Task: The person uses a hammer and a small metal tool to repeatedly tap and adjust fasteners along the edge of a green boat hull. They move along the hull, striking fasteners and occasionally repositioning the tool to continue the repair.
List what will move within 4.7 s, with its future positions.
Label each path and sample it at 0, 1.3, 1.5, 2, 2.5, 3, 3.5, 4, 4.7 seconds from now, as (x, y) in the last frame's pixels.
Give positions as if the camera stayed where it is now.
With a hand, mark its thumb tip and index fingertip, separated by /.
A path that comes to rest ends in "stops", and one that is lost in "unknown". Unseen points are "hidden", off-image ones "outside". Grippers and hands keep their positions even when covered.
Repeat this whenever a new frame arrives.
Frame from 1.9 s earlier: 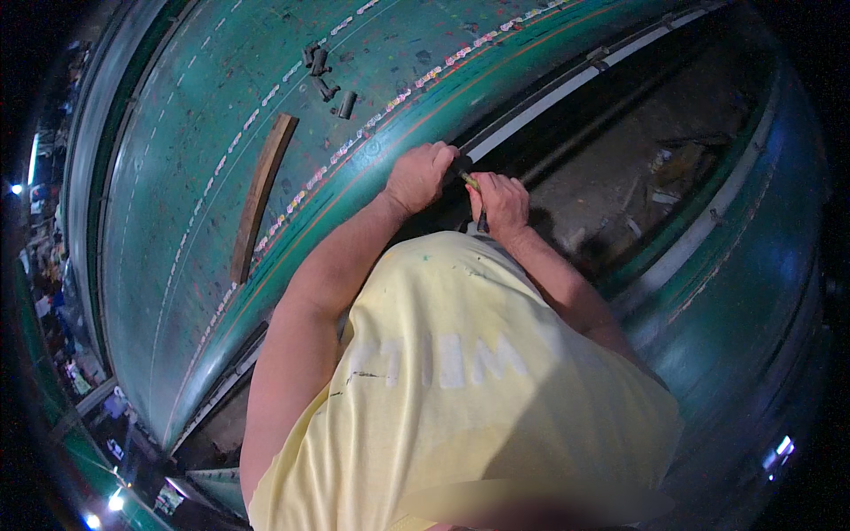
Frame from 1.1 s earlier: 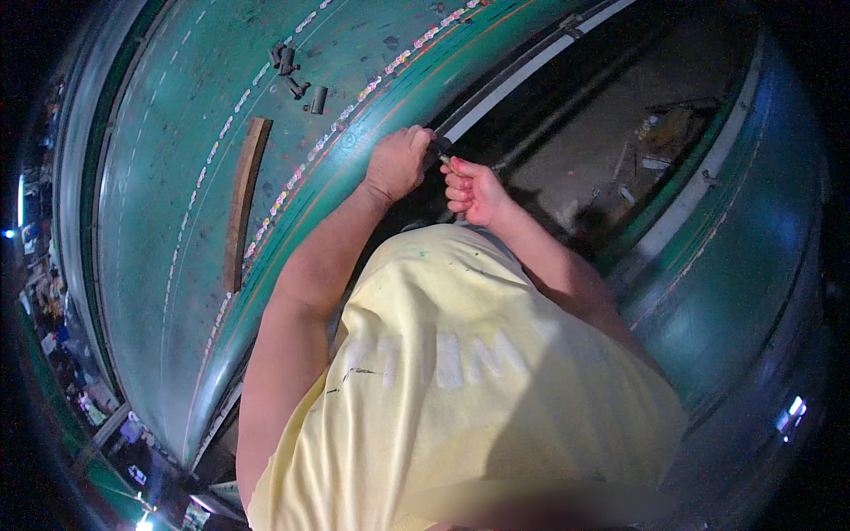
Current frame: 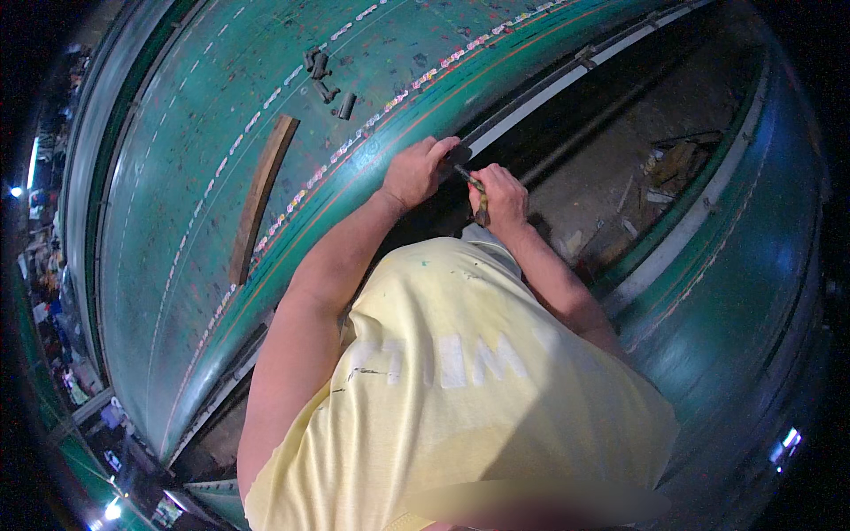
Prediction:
long wooden block: (260, 196) (260, 196) (260, 196) (260, 196) (260, 196) (260, 196) (260, 196) (266, 191) (331, 210)
Y-shaped socket wrench: (478, 190) (493, 191) (483, 190) (477, 198) (480, 204) (476, 189) (493, 190) (488, 215) (504, 173)
left hand: (445, 166)/(453, 145) (439, 168)/(454, 142) (440, 167)/(453, 145) (440, 168)/(450, 153) (437, 178)/(449, 162) (437, 180)/(448, 160) (389, 164)/(378, 128) (279, 187)/(260, 173) (364, 201)/(345, 174)
right hand: (470, 185)/(474, 176) (479, 190)/(483, 184) (475, 188)/(478, 177) (469, 193)/(470, 179) (466, 195)/(470, 186) (472, 181)/(472, 185) (471, 196)/(477, 169) (461, 199)/(472, 193) (488, 176)/(491, 177)

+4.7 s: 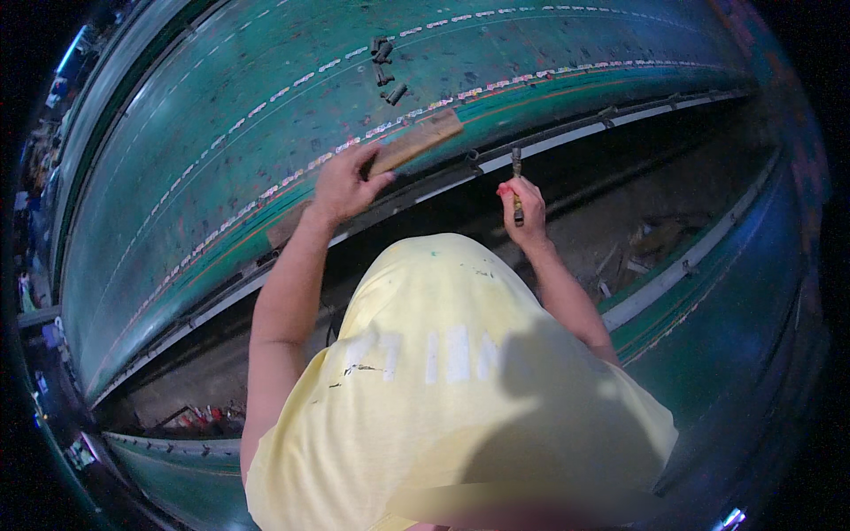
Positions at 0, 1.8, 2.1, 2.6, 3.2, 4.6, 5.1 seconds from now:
long wooden block: (361, 170) (373, 198) (372, 198) (373, 197) (371, 200) (346, 108) (524, 51)
Y-shaped socket wrench: (517, 190) (485, 212) (534, 182) (489, 186) (563, 182) (560, 145) (622, 94)
left hand: (388, 176)/(379, 147) (392, 208)/(383, 179) (392, 208)/(384, 180) (390, 208)/(382, 180) (408, 210)/(400, 181) (357, 122)/(332, 105) (524, 62)/(505, 48)
right hand: (502, 189)/(504, 191) (472, 217)/(468, 215) (515, 183)/(513, 179) (475, 187)/(477, 190) (548, 182)/(544, 185) (551, 157)/(550, 156) (607, 101)/(607, 95)

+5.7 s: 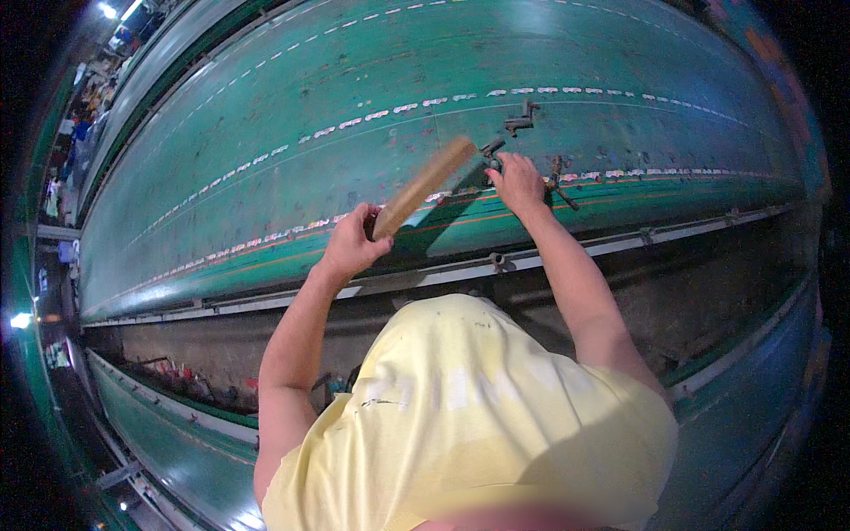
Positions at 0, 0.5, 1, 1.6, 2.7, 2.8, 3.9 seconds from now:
long wooden block: (385, 223) (386, 265) (389, 269) (415, 256) (414, 265) (412, 264) (403, 267)
metal tube clamp with bolt: (498, 262) (498, 262) (508, 258) (557, 246) (523, 254) (522, 254) (535, 266)
metal tube clamp with bolt: (493, 166) (520, 197) (512, 196) stops
left hand: (388, 238)/(381, 209) (379, 279)/(391, 250) (385, 282)/(397, 251) (425, 267)/(423, 239) (412, 276)/(416, 251) (411, 275)/(412, 253) (523, 261)/(540, 245)
right hand: (490, 171)/(497, 157) (514, 191)/(525, 179) (514, 266)/(517, 248) (554, 242)/(565, 231) (526, 256)/(525, 242) (523, 255)/(522, 241) (537, 268)/(542, 256)

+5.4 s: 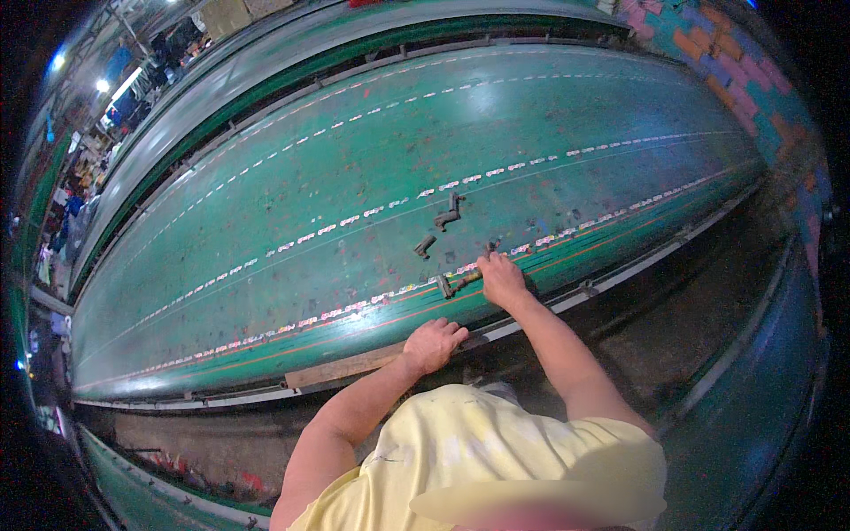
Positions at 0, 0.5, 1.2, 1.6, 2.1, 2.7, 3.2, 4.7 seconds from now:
Y-shaped socket wrench: (481, 271) (496, 345) (466, 377) (464, 375) (469, 369) (470, 378) (468, 378) (568, 351)
metal tube clamp with bolt: (464, 340) (479, 330) (475, 333) (473, 334) (473, 337) (472, 335) (471, 337) (463, 334)
left hand: (451, 345)/(459, 336) (455, 336)/(464, 326) (461, 330)/(467, 322) (457, 333)/(464, 324) (455, 336)/(461, 327) (452, 336)/(464, 325) (455, 335)/(462, 326) (436, 349)/(424, 333)
right hand: (489, 279)/(482, 263) (494, 340)/(500, 327) (474, 364)/(475, 351) (466, 362)/(472, 351) (477, 353)/(467, 358) (466, 362)/(474, 352) (463, 362)/(473, 353) (554, 339)/(556, 339)

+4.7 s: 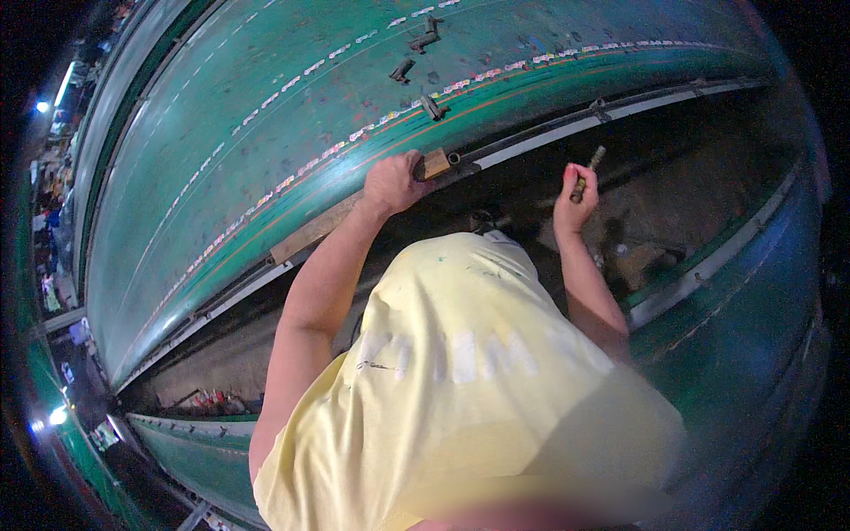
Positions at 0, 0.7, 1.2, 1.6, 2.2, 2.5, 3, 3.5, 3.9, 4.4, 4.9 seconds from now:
long wooden block: (356, 207) (363, 203) (329, 196) (244, 207) (252, 193) (251, 178) (240, 202) (212, 236) (261, 171) (362, 157) (300, 150)
Y-shaped socket wrench: (584, 178) (501, 159) (489, 70) (475, 83) (475, 83) (475, 83) (475, 83) (492, 68) (538, 24) (549, 22) (549, 22)
left hand: (431, 184)/(414, 168) (435, 189)/(424, 172) (375, 172)/(351, 149) (252, 199)/(225, 199) (257, 199)/(237, 199) (258, 192)/(238, 188) (248, 214)/(230, 220) (214, 225)/(200, 236) (287, 174)/(255, 195) (397, 148)/(354, 143) (312, 154)/(283, 148)
right hand: (564, 168)/(567, 168) (483, 160)/(477, 155) (489, 66)/(485, 43) (489, 77)/(484, 53) (501, 78)/(495, 51) (498, 78)/(491, 51) (507, 76)/(497, 51) (513, 63)/(504, 53) (541, 30)/(533, 20) (571, 41)/(567, 30) (600, 66)/(594, 53)

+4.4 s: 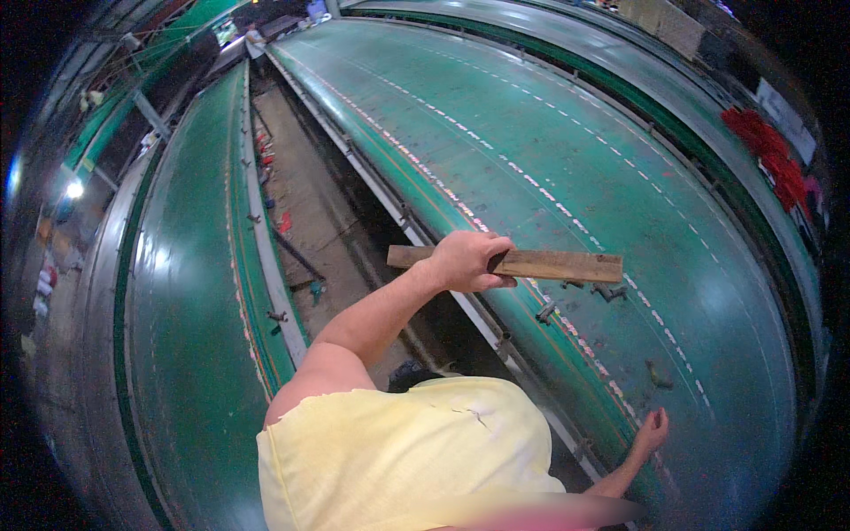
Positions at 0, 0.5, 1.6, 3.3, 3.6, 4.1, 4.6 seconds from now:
long wooden block: (502, 263) (492, 205) (534, 207) (567, 412) (567, 409) (567, 412) (556, 400)
metal tube clamp with bolt: hidden hidden (581, 445) (603, 471) (602, 466) stops
left hand: (511, 284)/(509, 253) (496, 224)/(498, 201) (521, 223)/(523, 205) (547, 417)/(566, 402) (550, 415)/(569, 400) (558, 417)/(582, 406) (593, 461)/(613, 458)
right hand: (652, 413)/(662, 407) (635, 443)/(646, 435) (574, 438)/(592, 442) (597, 472)/(609, 467) (597, 468)/(610, 461) (597, 466)/(612, 456) (588, 467)/(596, 464)

